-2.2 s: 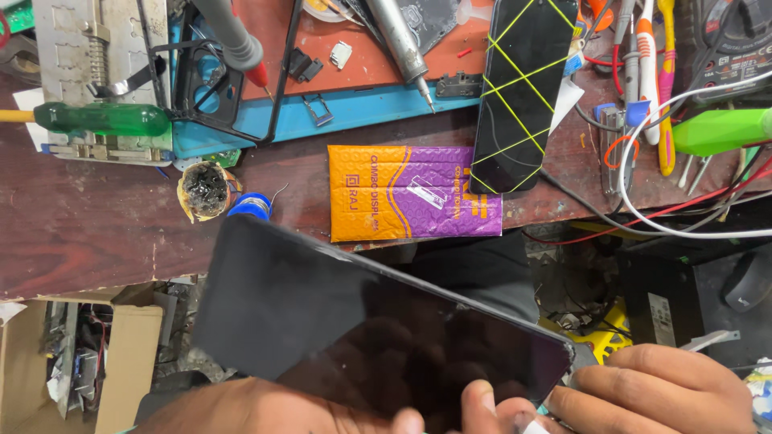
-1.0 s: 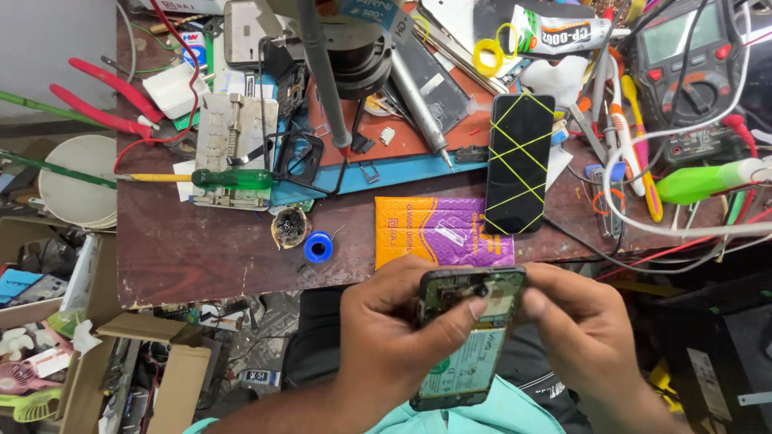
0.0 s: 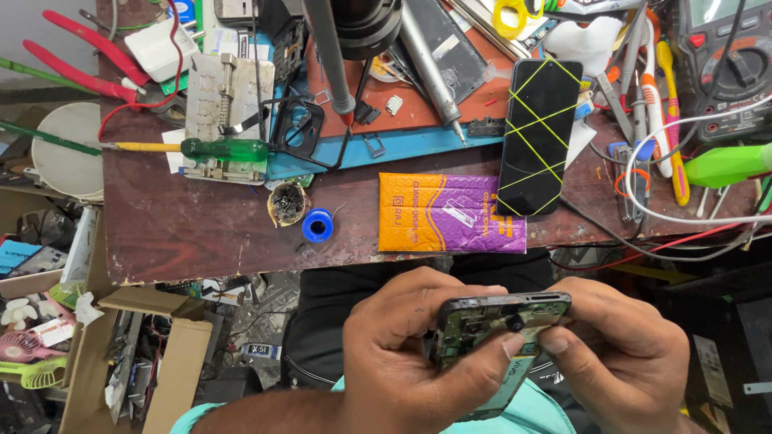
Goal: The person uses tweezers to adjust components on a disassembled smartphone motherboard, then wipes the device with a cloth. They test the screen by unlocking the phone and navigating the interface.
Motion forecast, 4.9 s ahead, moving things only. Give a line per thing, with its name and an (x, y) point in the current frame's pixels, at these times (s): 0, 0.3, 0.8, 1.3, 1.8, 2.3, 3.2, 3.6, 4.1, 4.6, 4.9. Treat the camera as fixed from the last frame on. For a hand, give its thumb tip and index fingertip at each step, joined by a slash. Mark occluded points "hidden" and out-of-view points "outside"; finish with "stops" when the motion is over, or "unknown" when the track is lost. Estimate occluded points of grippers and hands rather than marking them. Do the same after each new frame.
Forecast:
smartphone with exposed back: (492, 352) (479, 342) (500, 337) (501, 334) (500, 339) (503, 338) (510, 351) (520, 363) (525, 379) (519, 387) (520, 384)
small white cloth: (581, 42) (581, 42) (621, 0) (641, 271) (562, 334) (566, 334) (599, 339) (612, 345) (622, 363) (617, 356) (618, 352)
left hand: (505, 347)/(494, 304) (489, 316)/(486, 276) (510, 323)/(510, 286) (515, 331)/(510, 291) (523, 358)/(513, 303) (527, 356)/(516, 303) (532, 370)/(525, 316) (534, 384)/(533, 338) (537, 398)/(530, 346) (538, 416)/(537, 350) (538, 414)/(538, 348)
right hand: (549, 336)/(542, 298) (563, 251)/(549, 228) (653, 2)/(662, 1) (623, 284)/(654, 264) (536, 358)/(558, 354) (548, 363)/(562, 343) (551, 361)/(577, 352) (571, 373)/(599, 360) (590, 398)/(625, 366) (600, 373)/(629, 363) (601, 377)/(627, 354)

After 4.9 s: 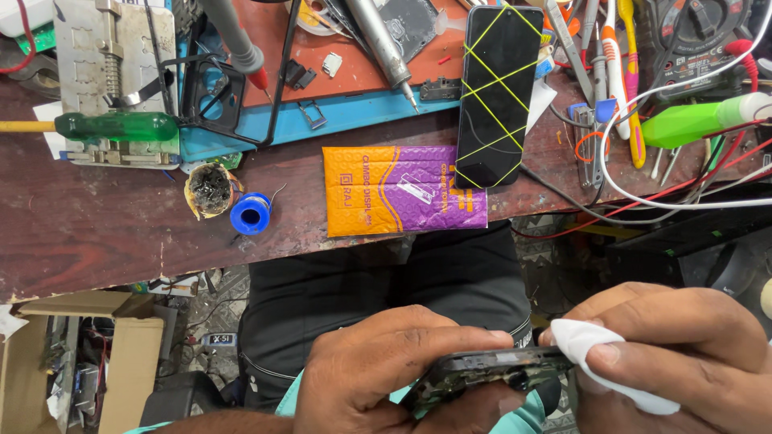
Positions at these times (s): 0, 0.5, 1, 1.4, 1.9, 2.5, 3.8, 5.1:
smartphone with exposed back: (485, 380) (483, 380) (485, 383) (466, 377) (453, 374) (453, 372) (449, 364) (454, 353)
small white cloth: (594, 354) (598, 365) (593, 367) (567, 361) (536, 353) (536, 351) (518, 342) (524, 320)
left hand: (505, 408)/(502, 341) (501, 417)/(499, 345) (501, 413)/(493, 345) (476, 381)/(475, 344) (449, 371)/(444, 344) (447, 376)/(450, 339) (438, 362)/(434, 343) (440, 336)/(450, 312)
right hand: (567, 360)/(595, 339) (571, 399)/(600, 355) (579, 410)/(601, 359) (530, 374)/(567, 352) (501, 369)/(529, 344) (504, 365)/(530, 342) (483, 370)/(506, 333) (488, 352)/(511, 304)

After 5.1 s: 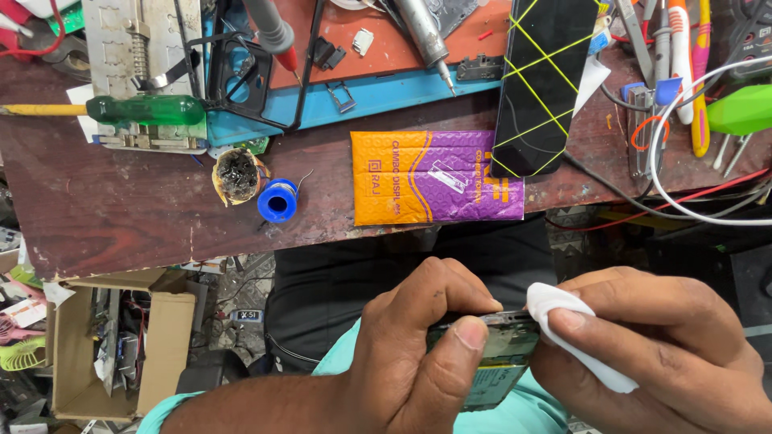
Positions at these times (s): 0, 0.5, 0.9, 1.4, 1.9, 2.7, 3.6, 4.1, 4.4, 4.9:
smartphone with exposed back: (489, 356) (479, 345) (475, 341) (475, 338) (464, 332) (431, 209) (441, 227) (436, 204) (425, 194) (452, 210)
small white cloth: (564, 323) (557, 328) (552, 324) (555, 313) (557, 251) (478, 245) (518, 278) (527, 286) (490, 321) (458, 314)
left hand: (474, 338)/(484, 311) (484, 343)/(471, 320) (485, 337)/(468, 323) (481, 326)/(472, 312) (466, 293)/(452, 230) (493, 264)/(456, 176) (337, 219)/(482, 175) (325, 178)/(483, 175) (313, 183)/(478, 170) (347, 207)/(481, 165)
right hand: (521, 353)/(552, 306) (516, 370)/(549, 318) (513, 367)/(544, 313) (514, 334)/(544, 297) (544, 257)/(548, 222) (463, 291)/(482, 256) (542, 281)/(507, 240) (525, 308)/(496, 290) (475, 302)/(454, 286) (472, 302)/(450, 268)

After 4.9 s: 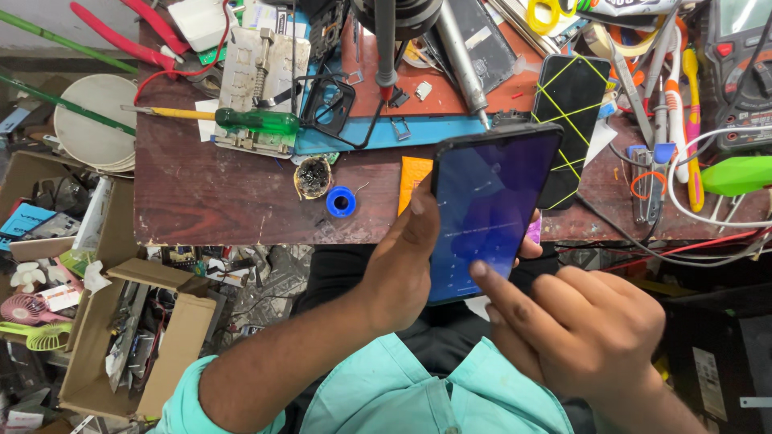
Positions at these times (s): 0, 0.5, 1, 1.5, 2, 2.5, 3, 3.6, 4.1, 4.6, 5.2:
smartphone with exposed back: (485, 215) (474, 208) (463, 196) (460, 188) (466, 189) (436, 160) stops
small white cloth: (480, 307) (494, 307) (490, 299) (495, 289) (481, 293) (483, 218) (480, 219) (481, 217) (479, 217) (479, 217) (478, 223)
left hand: (411, 196)/(508, 189) (398, 186)/(512, 194) (388, 175)/(503, 188) (380, 168)/(492, 170) (387, 170)/(489, 174) (380, 136)/(460, 140) (376, 140)/(456, 141) (373, 142)/(453, 135) (374, 140)/(453, 134) stops
right hand: (492, 301)/(477, 266) (492, 310)/(466, 280) (503, 306)/(483, 283) (492, 300)/(479, 280) (500, 286)/(493, 271) (477, 228)/(485, 229) (453, 239)/(449, 225) (461, 241)/(450, 223) (458, 243)/(448, 221) (459, 243)/(448, 219) (461, 218)/(465, 182)

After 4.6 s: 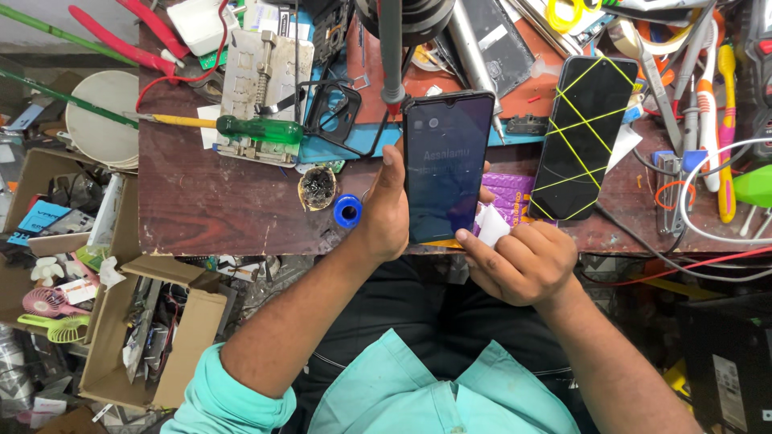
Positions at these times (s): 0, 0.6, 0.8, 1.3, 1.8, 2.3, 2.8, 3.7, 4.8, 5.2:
small white cloth: (491, 225) (490, 234) (496, 209) (486, 229) (460, 245) (462, 231) (470, 230) (481, 228) (452, 273) (449, 267)
left hand: (381, 149)/(465, 139) (380, 150)/(462, 134) (386, 153)/(444, 125) (390, 156)/(447, 128) (391, 157)/(455, 128) (391, 158)/(457, 133) (392, 155)/(452, 125) (411, 155)/(455, 131) (383, 164)/(455, 136) (387, 163)/(459, 133)
right hand: (469, 251)/(458, 228) (472, 227)/(477, 192) (462, 187)/(490, 118) (452, 195)/(477, 142) (462, 200)/(470, 192) (476, 190)/(472, 173) (462, 200)/(434, 148) (468, 246)/(456, 237) (468, 226)/(441, 163) (467, 238)/(437, 191)

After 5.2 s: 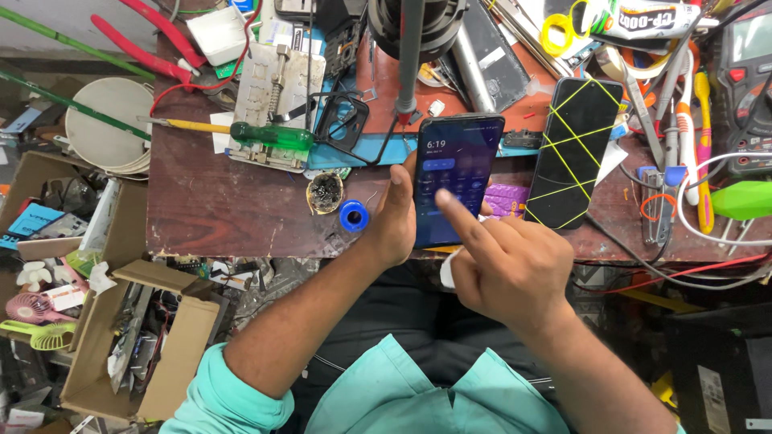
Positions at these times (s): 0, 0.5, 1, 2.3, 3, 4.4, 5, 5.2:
small white cloth: (449, 271) (473, 242) (482, 230) (457, 253) (469, 240) (475, 236) (461, 260) (473, 253)
right hand: (466, 243)/(439, 198) (482, 233)/(465, 206) (466, 252)/(443, 229) (476, 242)/(450, 215) (471, 244)/(456, 224) (481, 239)/(461, 214) (490, 223)/(473, 164) (501, 224)/(495, 166)

